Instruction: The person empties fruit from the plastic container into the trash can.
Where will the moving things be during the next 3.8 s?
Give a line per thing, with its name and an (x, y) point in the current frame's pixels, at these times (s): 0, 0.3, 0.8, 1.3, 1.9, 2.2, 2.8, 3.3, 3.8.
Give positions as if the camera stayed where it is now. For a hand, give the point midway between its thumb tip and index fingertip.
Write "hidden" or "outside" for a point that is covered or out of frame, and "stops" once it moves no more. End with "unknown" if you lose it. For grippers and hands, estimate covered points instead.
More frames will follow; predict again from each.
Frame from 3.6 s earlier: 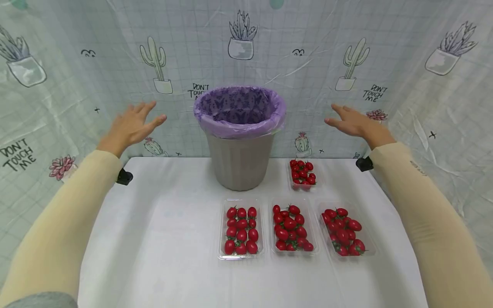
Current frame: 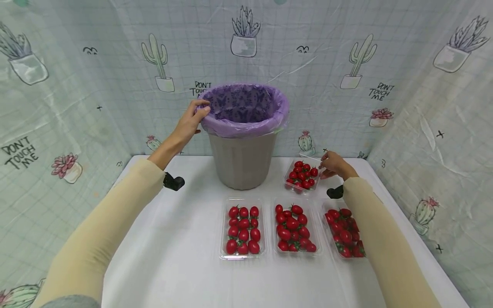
clear plastic container: (303, 175) (303, 175) (303, 173) (306, 167) (308, 157) (311, 151) (317, 136) (318, 121) (320, 103)
bunch of red cherry tomatoes: (303, 175) (303, 176) (303, 174) (306, 169) (308, 159) (311, 154) (317, 140) (318, 125) (319, 107)
right hand: (320, 162) (319, 165) (320, 163) (323, 154) (325, 143) (329, 136) (336, 120) (339, 107) (343, 87)

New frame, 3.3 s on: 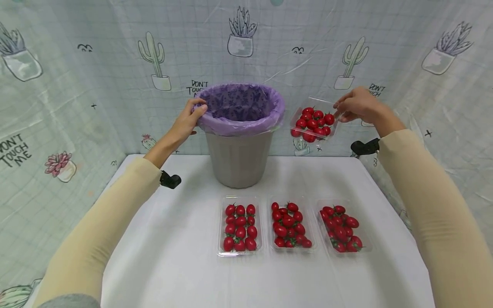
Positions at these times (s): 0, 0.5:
clear plastic container: (313, 121) (315, 103)
bunch of red cherry tomatoes: (313, 124) (314, 107)
right hand: (333, 107) (337, 88)

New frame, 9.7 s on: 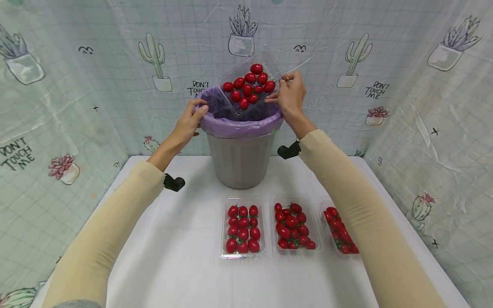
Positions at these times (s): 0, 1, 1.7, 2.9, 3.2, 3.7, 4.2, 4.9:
bunch of red cherry tomatoes: (249, 86) (249, 79) stops
right hand: (280, 78) (281, 67) (284, 63) (283, 64) (283, 64) (282, 64) (281, 62) (280, 59)

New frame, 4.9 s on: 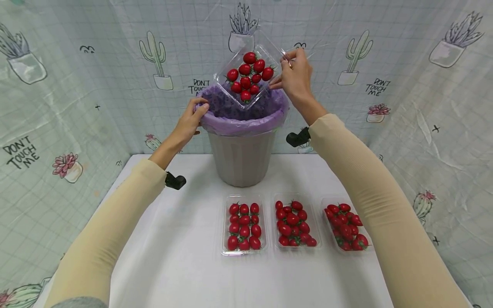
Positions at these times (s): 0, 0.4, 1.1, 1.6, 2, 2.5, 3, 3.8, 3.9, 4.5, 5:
bunch of red cherry tomatoes: (250, 76) (250, 76) (250, 77) (249, 77) (249, 78) (244, 92) stops

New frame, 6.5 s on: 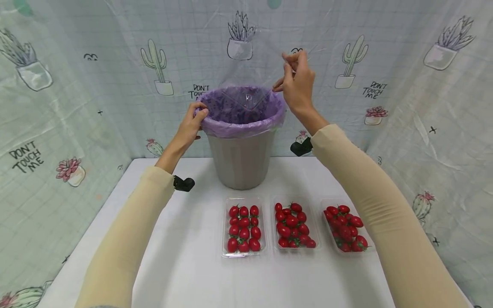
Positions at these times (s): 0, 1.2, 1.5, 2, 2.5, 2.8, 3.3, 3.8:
clear plastic container: (250, 70) (315, 67) (324, 73) (326, 91) (317, 119) (312, 127) (307, 139) (302, 155)
right hand: (283, 60) (352, 61) (358, 68) (359, 83) (342, 98) (334, 108) (325, 121) (317, 133)

